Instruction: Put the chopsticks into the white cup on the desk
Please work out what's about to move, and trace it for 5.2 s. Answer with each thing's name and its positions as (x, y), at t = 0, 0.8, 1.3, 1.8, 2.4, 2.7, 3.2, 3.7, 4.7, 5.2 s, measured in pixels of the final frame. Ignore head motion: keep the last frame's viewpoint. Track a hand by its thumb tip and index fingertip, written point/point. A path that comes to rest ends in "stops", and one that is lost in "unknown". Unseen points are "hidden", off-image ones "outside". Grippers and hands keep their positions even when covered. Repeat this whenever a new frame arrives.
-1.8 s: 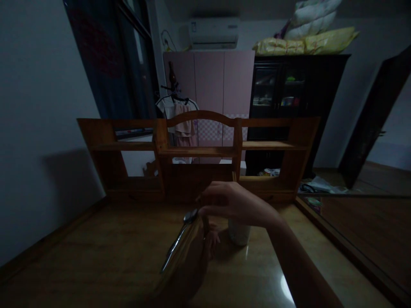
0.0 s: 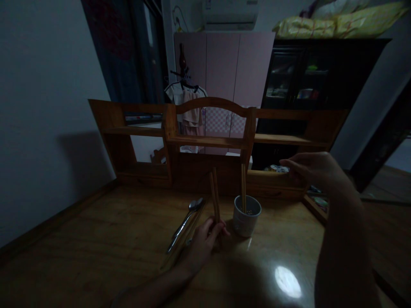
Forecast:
pair of wooden chopsticks: (216, 205) (223, 213) (226, 214) (225, 213) (238, 201) (279, 168) (255, 193) stops
left hand: (222, 222)/(226, 226) (226, 228)/(230, 230) (230, 233)/(232, 237) (228, 232)/(231, 239) (232, 238)/(234, 228) (231, 240)/(232, 232) stops
right hand: (282, 161)/(286, 170) (221, 198)/(220, 198) (226, 199)/(226, 200) (224, 195)/(225, 196) (244, 192)/(240, 191) (293, 163)/(289, 159) (258, 186)/(259, 187) (253, 188)/(250, 189) (254, 184)/(254, 186) (253, 190)/(253, 195)

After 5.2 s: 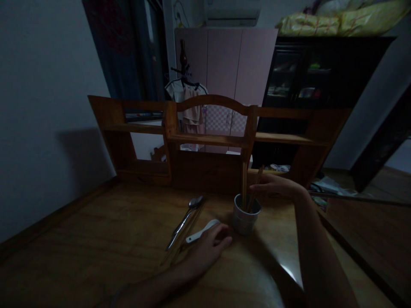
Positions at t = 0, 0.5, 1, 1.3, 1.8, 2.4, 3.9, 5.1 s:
pair of wooden chopsticks: (187, 229) (187, 229) (187, 229) (187, 229) (187, 229) (187, 229) (193, 205) (206, 200)
left hand: (231, 238)/(233, 232) (217, 215)/(220, 214) (200, 213)/(197, 206) (199, 213)/(198, 208) (199, 218)/(197, 215) (198, 219)/(196, 217) (199, 203)/(203, 198) (203, 206)/(207, 199)
right hand: (253, 188)/(253, 194) (272, 158)/(269, 159) (287, 155)/(293, 145) (291, 147)/(294, 148) (299, 145)/(303, 142) (292, 143)/(294, 145) (294, 143)/(288, 150) (257, 158)/(255, 167)

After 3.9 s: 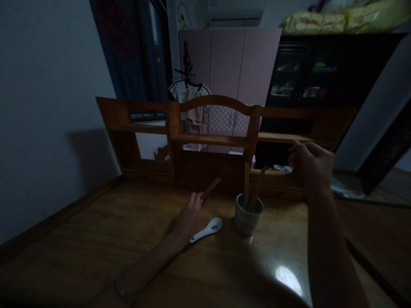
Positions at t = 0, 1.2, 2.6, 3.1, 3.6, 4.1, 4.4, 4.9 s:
pair of wooden chopsticks: (196, 204) (208, 199) (215, 200) (216, 202) (224, 193) (231, 209) (232, 221) (234, 219)
left hand: (202, 202)/(205, 197) (205, 204)/(209, 198) (210, 211)/(217, 198) (211, 213)/(217, 201) (210, 213)/(215, 204) (223, 234)/(228, 231) (227, 243)/(236, 231) (230, 254)/(245, 233)
right hand: (296, 143)/(291, 149) (259, 158)/(257, 166) (238, 194)/(232, 188) (234, 192)/(232, 190) (250, 169)/(247, 167) (244, 185)/(242, 182) (241, 195)/(239, 194) (238, 199)/(234, 196)

